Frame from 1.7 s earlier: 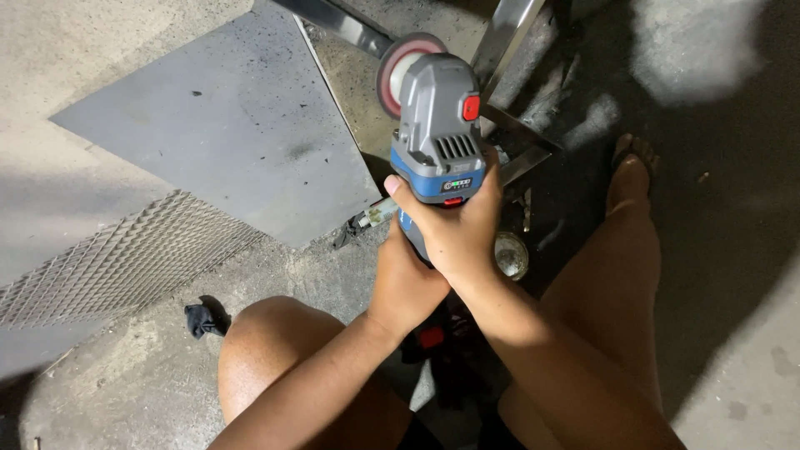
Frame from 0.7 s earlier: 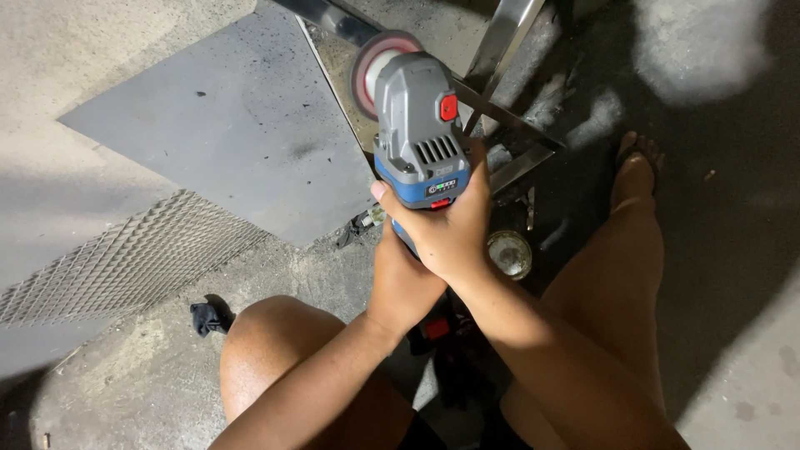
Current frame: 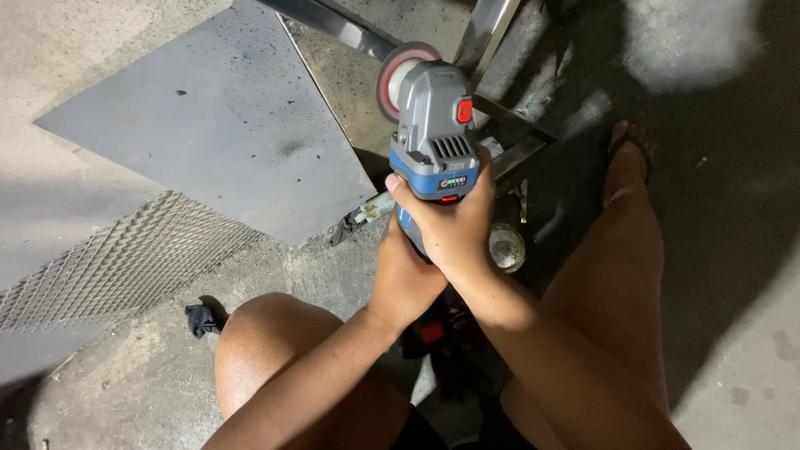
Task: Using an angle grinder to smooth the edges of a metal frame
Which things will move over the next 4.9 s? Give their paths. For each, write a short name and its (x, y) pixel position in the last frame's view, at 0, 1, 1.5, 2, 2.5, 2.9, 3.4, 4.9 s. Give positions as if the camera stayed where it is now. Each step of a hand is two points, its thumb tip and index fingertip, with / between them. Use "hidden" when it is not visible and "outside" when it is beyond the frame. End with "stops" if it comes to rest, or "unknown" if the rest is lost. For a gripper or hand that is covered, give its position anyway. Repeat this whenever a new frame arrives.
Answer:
blue and gray cordless angle grinder: (431, 181) (433, 179) (442, 180) (453, 183) (462, 176) (472, 173) (469, 171) (466, 167)
left hand: (472, 252)/(405, 196) (469, 248)/(412, 197) (470, 246)/(412, 194) (460, 257)/(416, 203) (442, 253)/(419, 209) (449, 248)/(426, 210) (453, 245)/(429, 207) (461, 244)/(420, 202)
right hand: (384, 181)/(441, 149) (382, 179)/(438, 148) (391, 178)/(442, 158) (418, 173)/(457, 163) (436, 164)/(471, 161) (450, 161)/(482, 159) (444, 160)/(480, 154) (432, 159)/(469, 145)

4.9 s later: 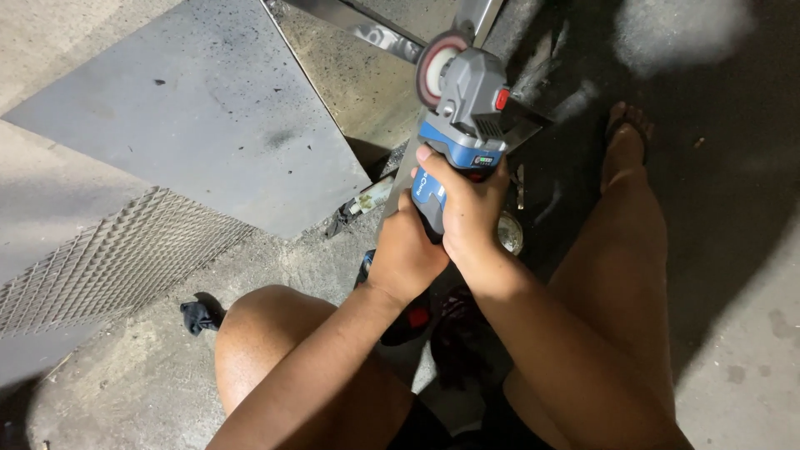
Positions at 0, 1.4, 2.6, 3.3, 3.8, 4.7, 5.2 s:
blue and gray cordless angle grinder: (455, 153) (463, 159) (466, 158) (471, 157) (468, 155) (462, 159) (463, 163)
left hand: (451, 232)/(408, 190) (437, 238)/(413, 206) (438, 238)/(416, 202) (442, 235)/(422, 199) (441, 233)/(419, 195) (437, 237)/(415, 201) (438, 239)/(416, 206)
right hand: (419, 144)/(457, 129) (440, 146)/(471, 142) (444, 146)/(474, 145) (450, 147)/(480, 147) (444, 141)/(476, 138) (441, 148)/(472, 146) (444, 152)/(470, 151)

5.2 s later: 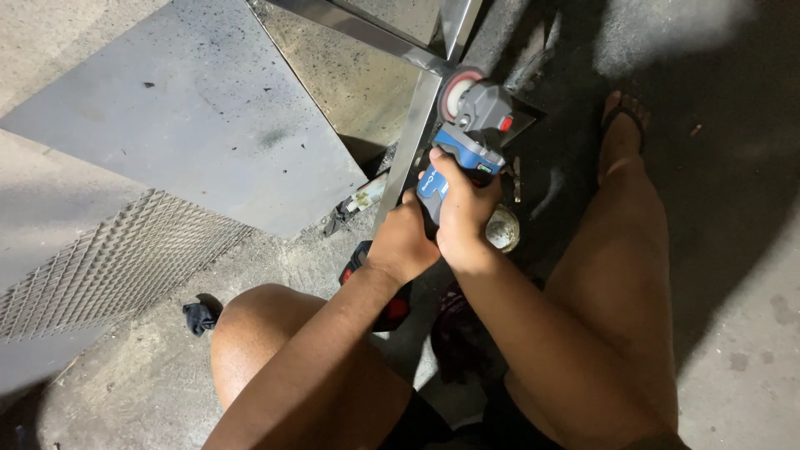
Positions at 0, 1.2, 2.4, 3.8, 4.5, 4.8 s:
right hand: (437, 145)/(464, 143) (435, 153)/(450, 159) (424, 164)/(437, 168) (418, 158)/(440, 157) (423, 147)/(450, 139) (422, 145)/(449, 137)

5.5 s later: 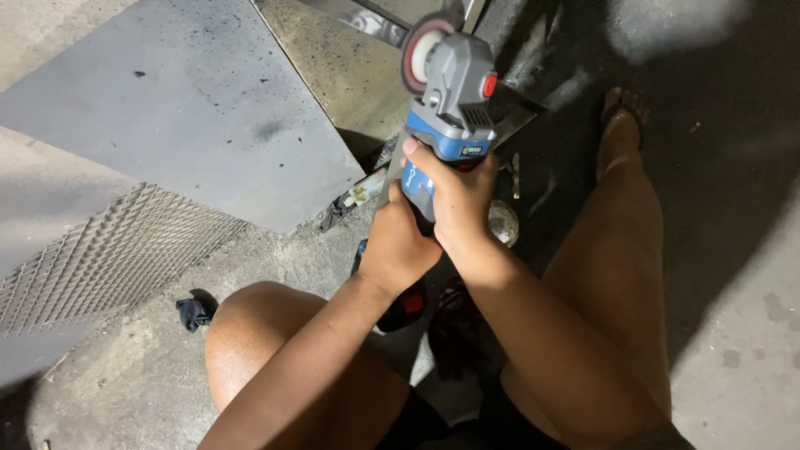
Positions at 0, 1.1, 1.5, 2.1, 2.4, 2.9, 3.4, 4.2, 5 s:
blue and gray cordless angle grinder: (442, 141) (440, 138) (448, 142) (434, 143) (441, 153) (432, 151) (456, 154) (452, 144) (448, 137)
left hand: (440, 223)/(399, 179) (435, 227)/(396, 184) (432, 228)/(401, 189) (435, 226)/(391, 180) (432, 237)/(395, 199) (446, 226)/(398, 187) (432, 236)/(407, 188) (429, 234)/(402, 187) (430, 232)/(399, 183)
right hand: (401, 131)/(428, 127) (405, 139)/(433, 131) (415, 134)/(444, 131) (394, 136)/(423, 129) (410, 143)/(433, 139) (381, 151)/(422, 130) (418, 144)/(436, 146) (415, 140)/(436, 140) (407, 143)/(425, 140)

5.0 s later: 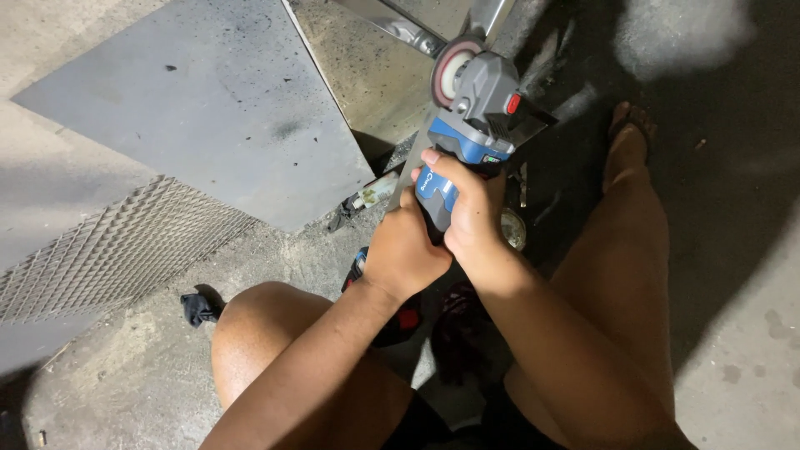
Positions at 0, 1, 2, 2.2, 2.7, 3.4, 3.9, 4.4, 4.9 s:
blue and gray cordless angle grinder: (461, 149) (436, 142) (416, 150) (422, 152) (415, 156) (448, 162) (428, 153) (424, 159) (417, 152)
left hand: (439, 239)/(409, 191) (452, 224)/(405, 180) (463, 215)/(420, 183) (454, 222)/(416, 193) (456, 223)/(413, 186) (454, 235)/(409, 191) (460, 227)/(406, 182) (450, 225)/(407, 187) (455, 218)/(410, 183)
right hand: (424, 152)/(441, 150) (374, 154)/(403, 127) (365, 167)/(393, 125) (373, 169)/(400, 129) (362, 170)/(392, 130) (405, 164)/(427, 153) (379, 164)/(405, 134) (378, 174)/(396, 140) (370, 171)/(393, 126)

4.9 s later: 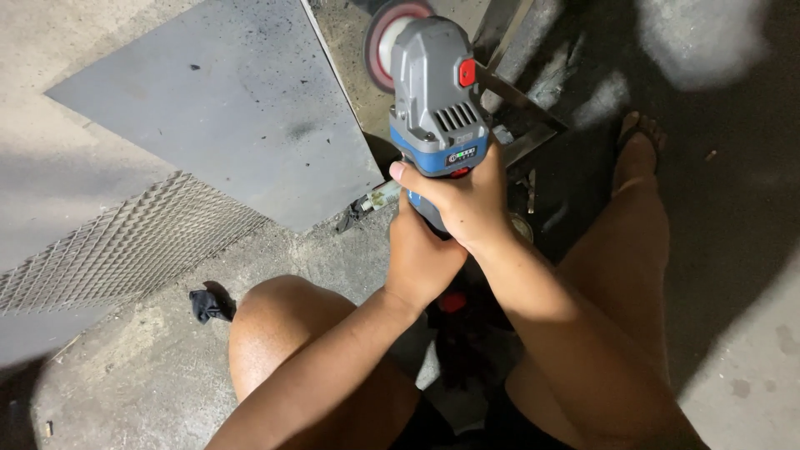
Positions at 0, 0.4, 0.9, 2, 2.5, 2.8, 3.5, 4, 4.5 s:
blue and gray cordless angle grinder: (436, 155) (444, 149) (453, 142) (433, 151) (463, 153) (475, 150) (459, 156) (446, 150) (441, 165)
left hand: (472, 221)/(427, 186) (473, 226)/(418, 183) (472, 211)/(415, 170) (457, 231)/(413, 189) (453, 236)/(420, 191) (452, 233)/(423, 193) (467, 231)/(417, 186) (471, 229)/(419, 180) (462, 233)/(419, 192)
right hand: (391, 172)/(415, 129) (392, 162)/(420, 129) (391, 157)/(411, 134) (381, 164)/(399, 144) (422, 153)/(444, 146) (439, 153)/(456, 152) (411, 159)/(436, 144) (396, 163)/(427, 127) (387, 176)/(413, 146)

